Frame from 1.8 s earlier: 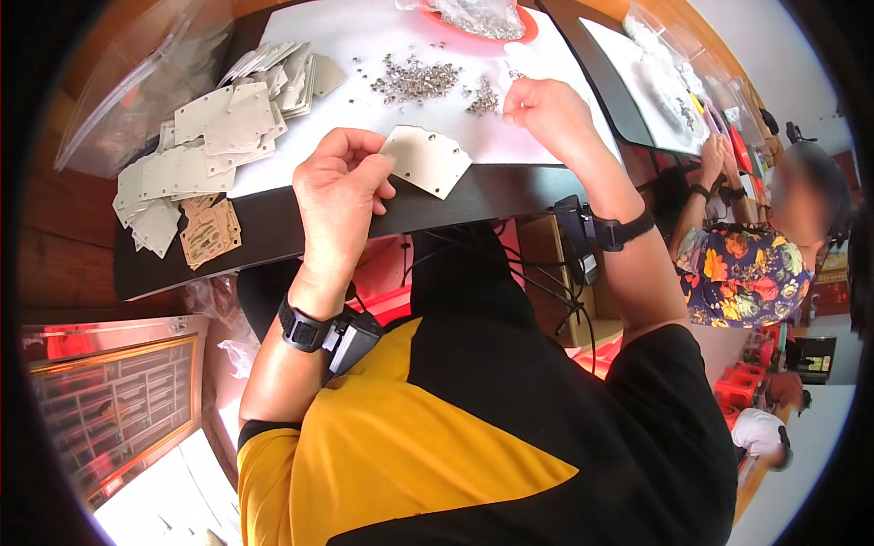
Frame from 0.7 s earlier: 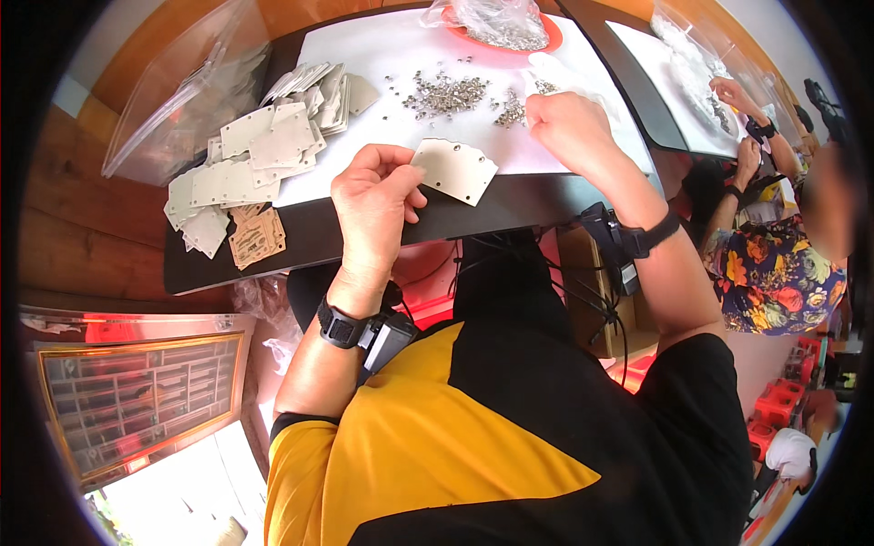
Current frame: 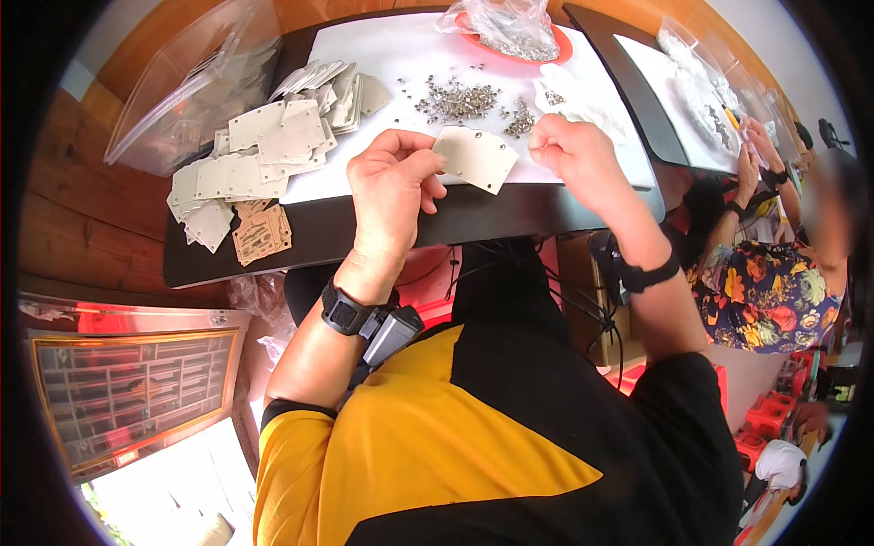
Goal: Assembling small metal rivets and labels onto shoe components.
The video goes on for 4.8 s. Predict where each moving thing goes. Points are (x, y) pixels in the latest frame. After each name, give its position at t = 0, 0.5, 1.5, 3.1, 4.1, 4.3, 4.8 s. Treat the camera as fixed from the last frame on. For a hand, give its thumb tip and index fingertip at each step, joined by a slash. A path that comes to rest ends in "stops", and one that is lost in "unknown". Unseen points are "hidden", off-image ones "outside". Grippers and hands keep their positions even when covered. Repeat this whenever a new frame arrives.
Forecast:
grey perforated shoe panel with brown label: (475, 158) (474, 174) (477, 172) (482, 175) hidden hidden hidden
left hand: (437, 156)/(432, 148) (454, 164)/(451, 158) (459, 168)/(454, 163) (457, 169)/(454, 164) (415, 169)/(416, 164) (418, 164)/(417, 161) (493, 216)/(525, 191)
right hand: (545, 150)/(544, 147) (469, 152)/(466, 148) (471, 156)/(472, 152) (469, 145)/(465, 133) (421, 167)/(431, 148) (429, 163)/(434, 146) (497, 143)/(493, 136)

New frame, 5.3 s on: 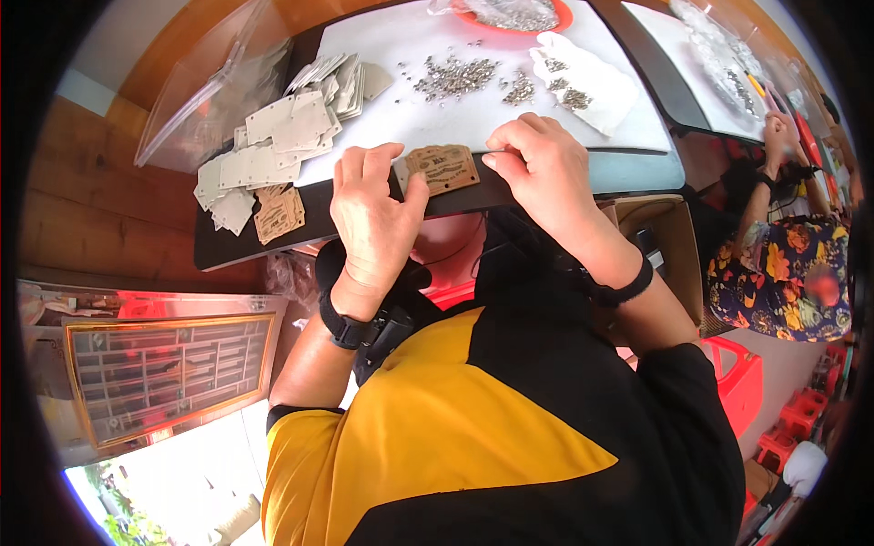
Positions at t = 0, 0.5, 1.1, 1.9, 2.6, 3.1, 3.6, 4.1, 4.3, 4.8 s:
grey perforated shoe panel with brown label: (437, 169) (475, 190) (473, 182) (483, 173) (495, 177) (484, 174) (491, 166) stops
left hand: (409, 175)/(397, 150) (462, 210)/(468, 178) (413, 151)/(415, 137) (396, 99)/(396, 98) (480, 137)/(486, 145) (453, 165)/(463, 153) (497, 221)/(515, 190) (499, 226)/(516, 188) (498, 228)/(516, 189) unknown
right hand: (494, 154)/(502, 145) (501, 176)/(504, 166) (498, 192)/(499, 180) (529, 165)/(537, 156) (507, 147)/(509, 137) (523, 153)/(530, 147) (529, 166)/(528, 158) stops

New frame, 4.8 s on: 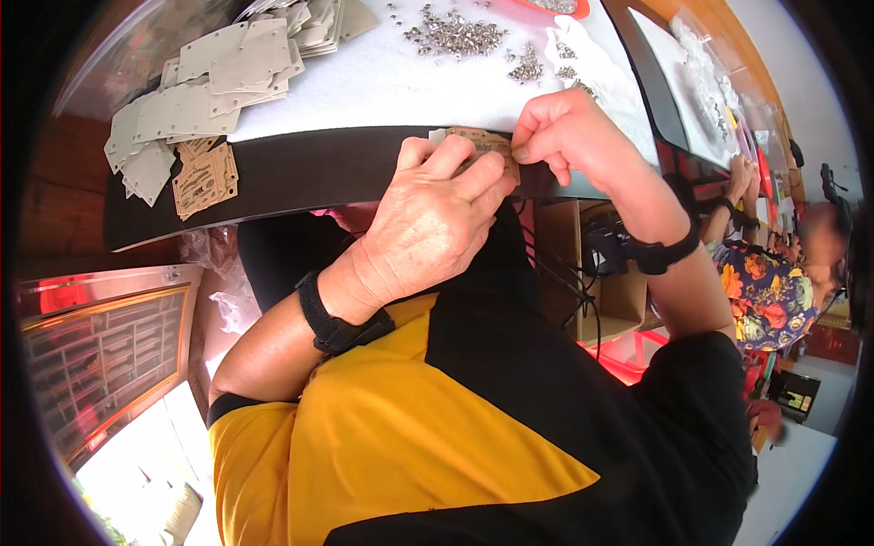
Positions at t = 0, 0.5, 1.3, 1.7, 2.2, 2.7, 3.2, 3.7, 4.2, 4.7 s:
grey perforated shoe panel with brown label: (481, 143) (481, 147) (475, 159) (479, 164) (479, 165) (478, 166) (473, 168) (469, 166) (472, 165) (481, 162)
right hand: (521, 150)/(523, 148) (518, 154)/(522, 150) (437, 61)/(435, 59) (446, 54)/(444, 49) (454, 60)/(455, 54) (442, 62)/(450, 57) (462, 66)/(468, 62) (483, 75)/(486, 74) (492, 91)/(495, 86) (484, 92)/(490, 87)

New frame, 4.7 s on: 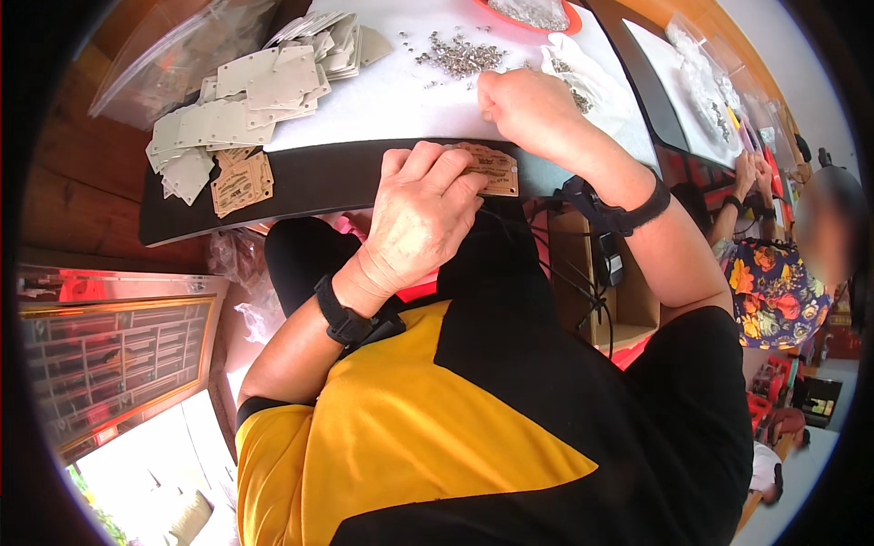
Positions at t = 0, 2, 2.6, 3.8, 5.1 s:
right hand: (490, 108)/(495, 103) (496, 86)/(495, 72) (499, 87)/(500, 80) (489, 151)/(492, 151) (488, 154)/(490, 150)

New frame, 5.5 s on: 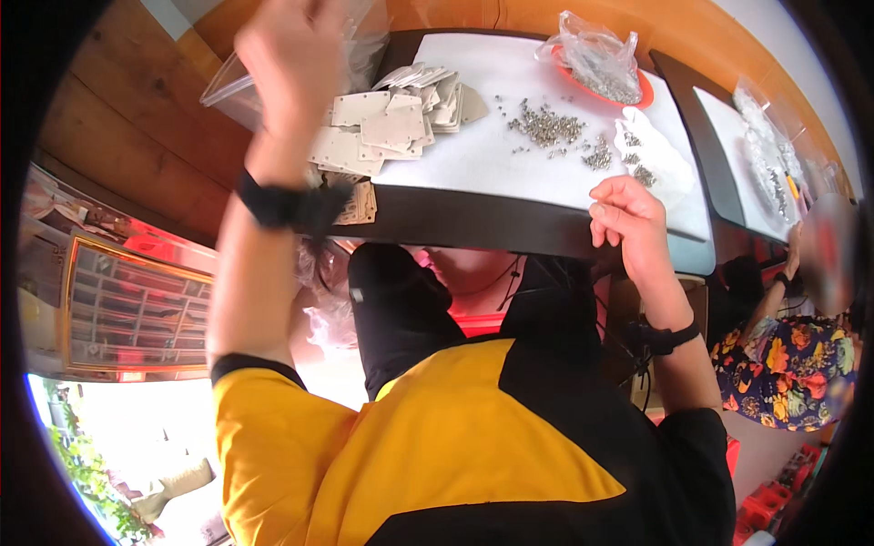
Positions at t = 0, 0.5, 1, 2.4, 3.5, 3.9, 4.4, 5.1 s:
brown printed label: (356, 203) (356, 203) (346, 197) (376, 173) (513, 183) (529, 190) (544, 174) (529, 192)
grey perforated shoe panel: (392, 127) (392, 127) (392, 127) (392, 127) (392, 127) (402, 115) (463, 149) (485, 170)
left hand: (338, 4)/outside (344, 211)/(343, 181) (340, 212)/(337, 176) (368, 167)/(356, 137) (389, 136)/(400, 111) (393, 121)/(406, 92) (445, 153)/(440, 144) (476, 187)/(475, 153)
right hand: (596, 207)/(595, 197) (602, 219)/(603, 208) (597, 218)/(595, 208) (418, 203)/(420, 182) (540, 183)/(542, 175) (545, 186)/(547, 181) (549, 182)/(550, 166) (542, 178)/(518, 156)

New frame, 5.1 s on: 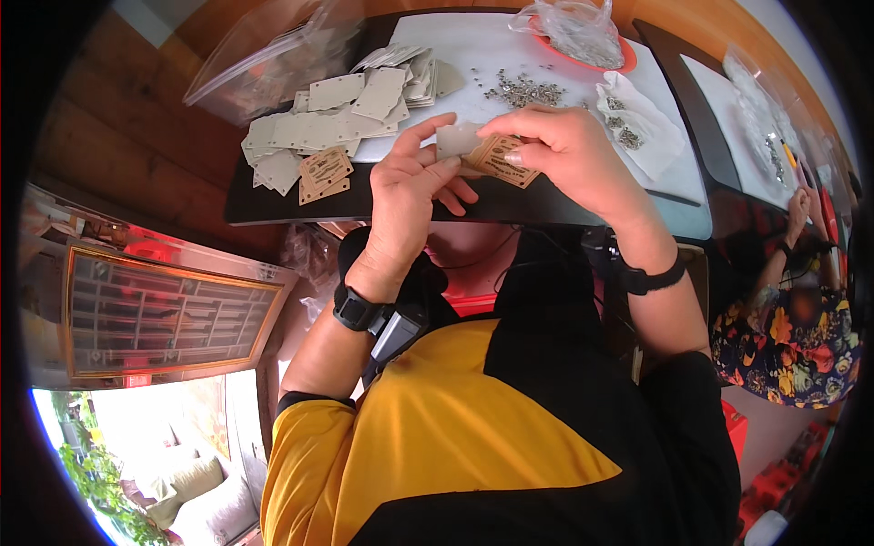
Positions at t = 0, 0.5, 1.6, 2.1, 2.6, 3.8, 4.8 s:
brown printed label: (504, 158) hidden hidden hidden hidden (463, 256) (463, 256)
grey perforated shoe panel: (462, 142) (492, 168) (416, 160) (366, 186) (447, 152) (447, 152) hidden
left hand: (452, 159)/(450, 125) (466, 159)/(469, 142) (386, 168)/(382, 136) (343, 194)/(341, 162) (428, 228)/(432, 212) (458, 345)/(459, 338) (490, 408)/(487, 406)
right hand: (520, 145)/(492, 124) (507, 147)/(499, 121) (539, 208)/(531, 200) (524, 221)/(516, 212) (541, 294)/(532, 278) (549, 247)/(548, 238) (547, 224)/(545, 219)

